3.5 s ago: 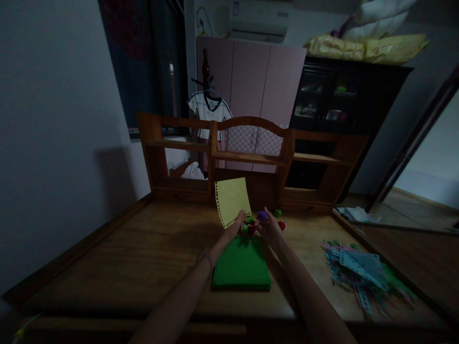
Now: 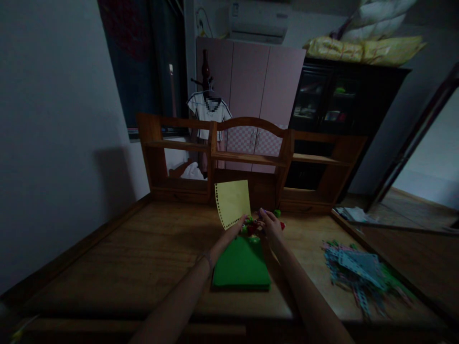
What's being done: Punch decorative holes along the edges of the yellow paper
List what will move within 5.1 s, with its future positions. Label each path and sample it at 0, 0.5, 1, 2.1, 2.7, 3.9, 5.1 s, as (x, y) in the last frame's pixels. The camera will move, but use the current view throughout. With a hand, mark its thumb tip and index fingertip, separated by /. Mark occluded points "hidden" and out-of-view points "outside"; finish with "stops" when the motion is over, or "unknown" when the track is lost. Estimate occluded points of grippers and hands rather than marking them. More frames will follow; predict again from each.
yellow paper sheet: (237, 202) (239, 202) (244, 192) (244, 192) (244, 193) (246, 196) (248, 196)
purple craft punch: (261, 214) (259, 216) (258, 216) (254, 219) (254, 219) (252, 221) hidden
right hand: (263, 212)/(261, 211) (265, 210)/(260, 213) (264, 211)/(259, 213) (255, 215)/(254, 217) (256, 215)/(254, 218) (255, 217)/(253, 221) unknown

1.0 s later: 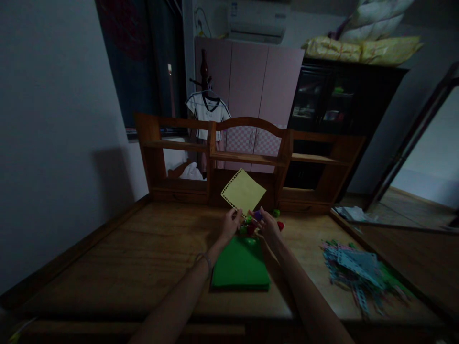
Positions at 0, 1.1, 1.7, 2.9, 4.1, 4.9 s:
right hand: (263, 211)/(258, 213) (255, 215)/(253, 217) (255, 215)/(253, 218) (254, 217)/(253, 221) unknown

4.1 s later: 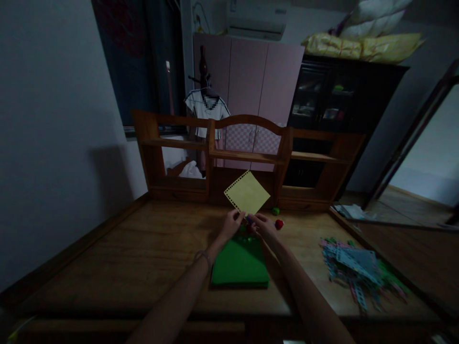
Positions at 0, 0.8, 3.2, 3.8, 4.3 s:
yellow paper sheet: (247, 194) (247, 194) (242, 192) (241, 191) (238, 191)
purple craft punch: hidden (250, 220) (260, 216) (255, 218) (255, 218)

